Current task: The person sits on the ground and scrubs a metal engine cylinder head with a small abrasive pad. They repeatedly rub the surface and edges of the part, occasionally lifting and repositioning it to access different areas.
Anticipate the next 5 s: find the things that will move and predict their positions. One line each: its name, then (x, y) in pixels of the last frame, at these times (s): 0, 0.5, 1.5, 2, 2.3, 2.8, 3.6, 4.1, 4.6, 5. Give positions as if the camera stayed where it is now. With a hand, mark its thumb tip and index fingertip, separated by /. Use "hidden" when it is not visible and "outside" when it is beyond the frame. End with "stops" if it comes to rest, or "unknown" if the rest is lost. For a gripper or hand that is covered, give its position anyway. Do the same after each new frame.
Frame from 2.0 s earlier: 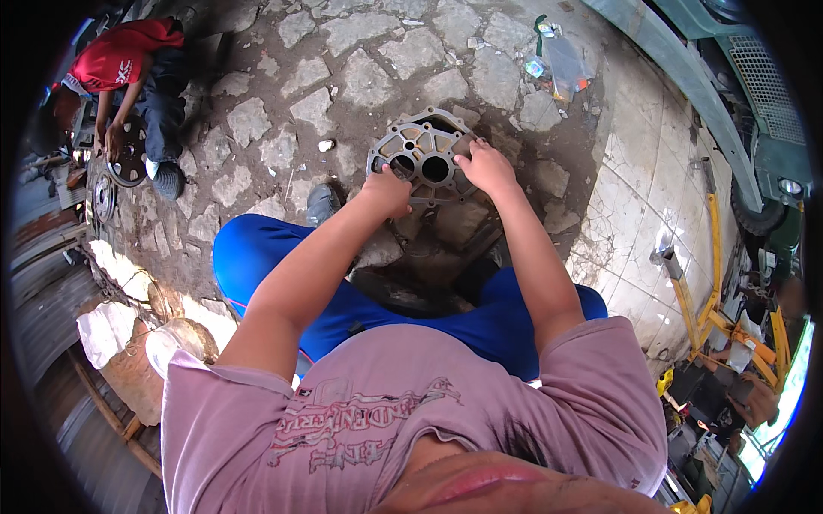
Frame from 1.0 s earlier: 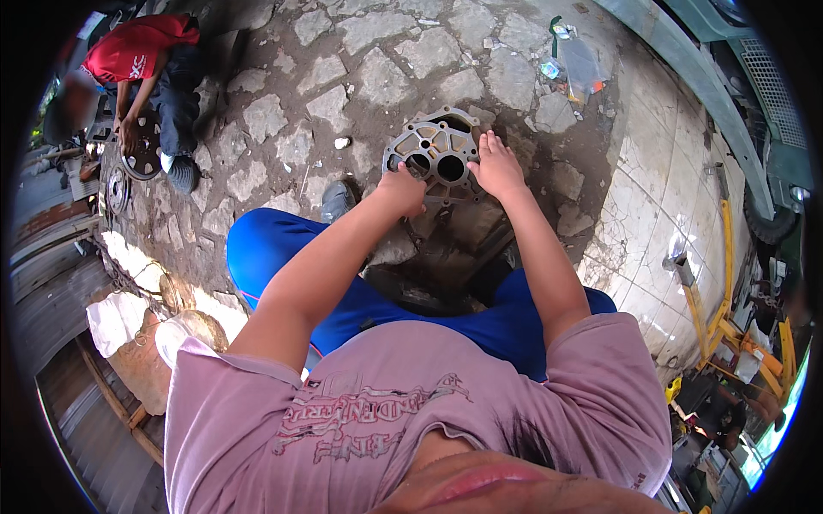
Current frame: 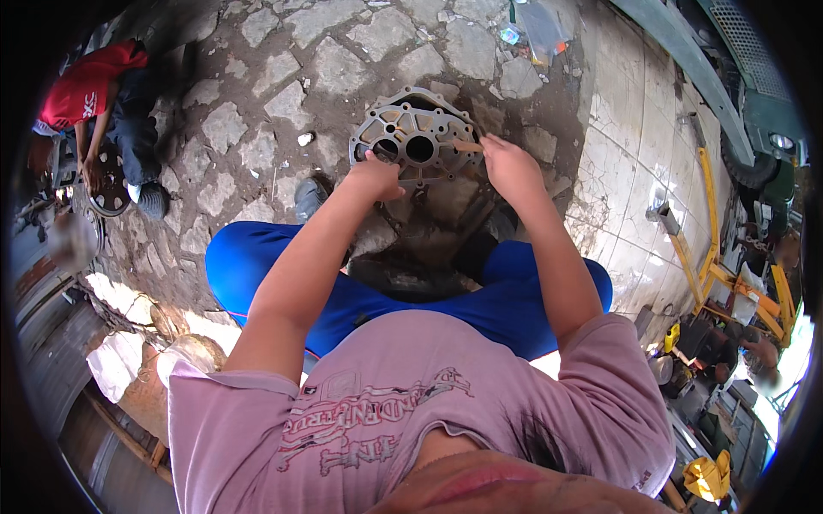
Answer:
brown abrasive pad: (468, 146) (446, 166) (437, 176) stops
right hand: (488, 153)/(484, 141) (449, 189)/(439, 176) (441, 214)/(430, 182) (440, 213)/(429, 182) (442, 212)/(431, 182) (444, 214)/(431, 181) (443, 215)/(433, 182) (445, 212)/(430, 181) (446, 209)/(431, 182) (451, 193)/(433, 181)

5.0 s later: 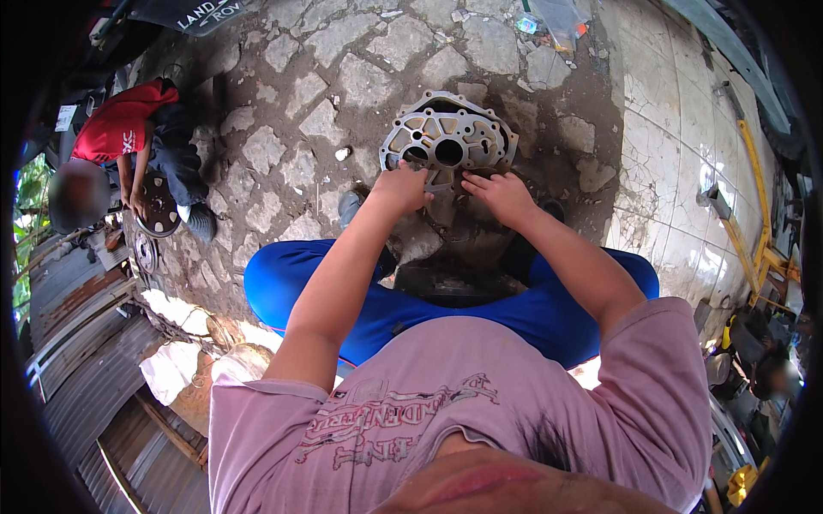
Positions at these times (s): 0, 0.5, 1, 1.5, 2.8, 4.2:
brown abrasive pad: (475, 175) (509, 105) (518, 148) (519, 146) (518, 152) (521, 162)
left hand: (428, 198)/(421, 173) (427, 192)/(418, 162) (414, 174)/(374, 155) (407, 152)/(392, 157) (384, 145)/(396, 163) (419, 120)/(397, 127)
right hand: (488, 195)/(468, 184) (517, 129)/(507, 104) (521, 156)/(509, 146) stops

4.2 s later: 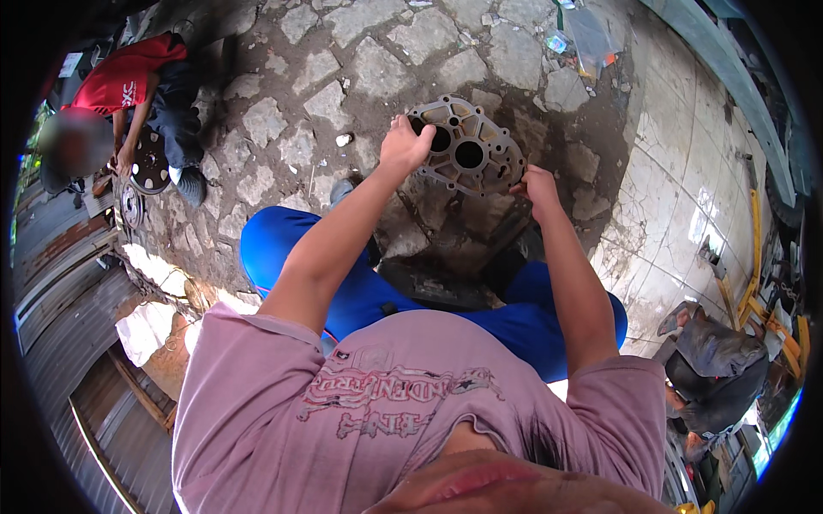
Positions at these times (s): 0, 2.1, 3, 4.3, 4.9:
gray cast metal engine housing: (465, 148) (462, 155) (449, 167) (439, 182) (440, 177)
brown abrasive pad: (521, 184) (509, 128) (489, 138) (478, 167) (478, 163)
left hand: (429, 125)/(406, 125) (432, 151)/(418, 125) (428, 156)/(421, 132) (417, 175)/(419, 152) (416, 168)/(420, 145)
right hand: (525, 180)/(511, 170) (509, 134)/(507, 118) (473, 153)/(490, 142) (472, 182)/(483, 182) (479, 178)/(480, 179)

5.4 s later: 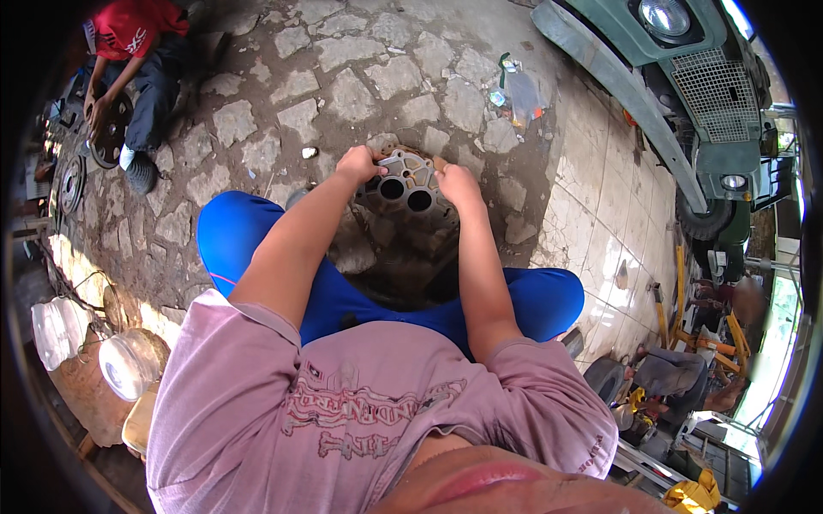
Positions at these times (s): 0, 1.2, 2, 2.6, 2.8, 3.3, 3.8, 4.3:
gray cast metal engine housing: (406, 184) (402, 190) (412, 165) (414, 163) stops
brown abrasive pad: (440, 164) (428, 174) (439, 138) (430, 155) (422, 160) (458, 198) (462, 172) (454, 182)
left hand: (383, 172)/(383, 156) (376, 182)/(377, 164) (388, 147)/(378, 130) (380, 154)/(371, 129) (379, 185)/(373, 164) (392, 225)/(382, 209) (392, 209)/(387, 185) (391, 204)/(392, 177)
right hand: (441, 168)/(445, 170) (419, 179)/(430, 184) (430, 143)/(434, 147) (414, 163)/(417, 151) (406, 173)/(409, 159) (456, 190)/(459, 190) (468, 167)/(467, 164) (450, 210)/(452, 183)

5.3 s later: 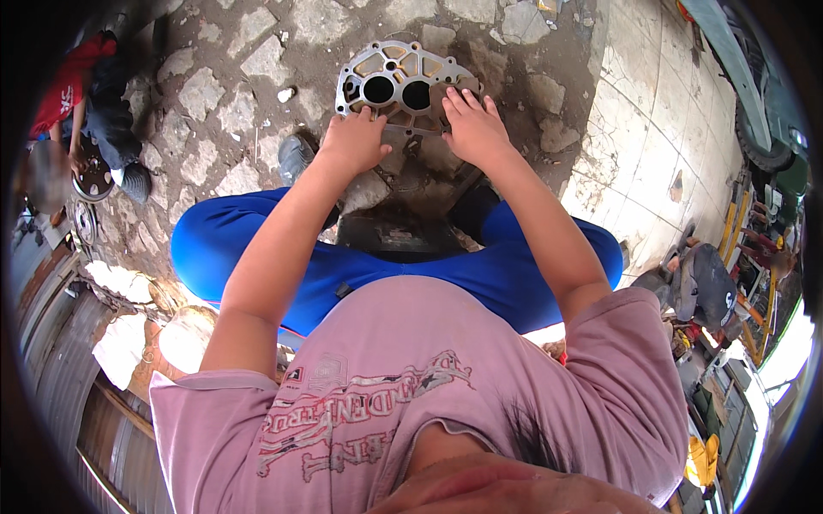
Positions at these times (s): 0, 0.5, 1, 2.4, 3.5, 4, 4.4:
brown abrasive pad: (451, 103) (456, 96) (455, 97) (433, 99) stops
right hand: (446, 134)/(449, 98) (447, 128)/(451, 96) (449, 128)/(451, 98) (430, 138)/(435, 104) (425, 135)/(438, 101) stops

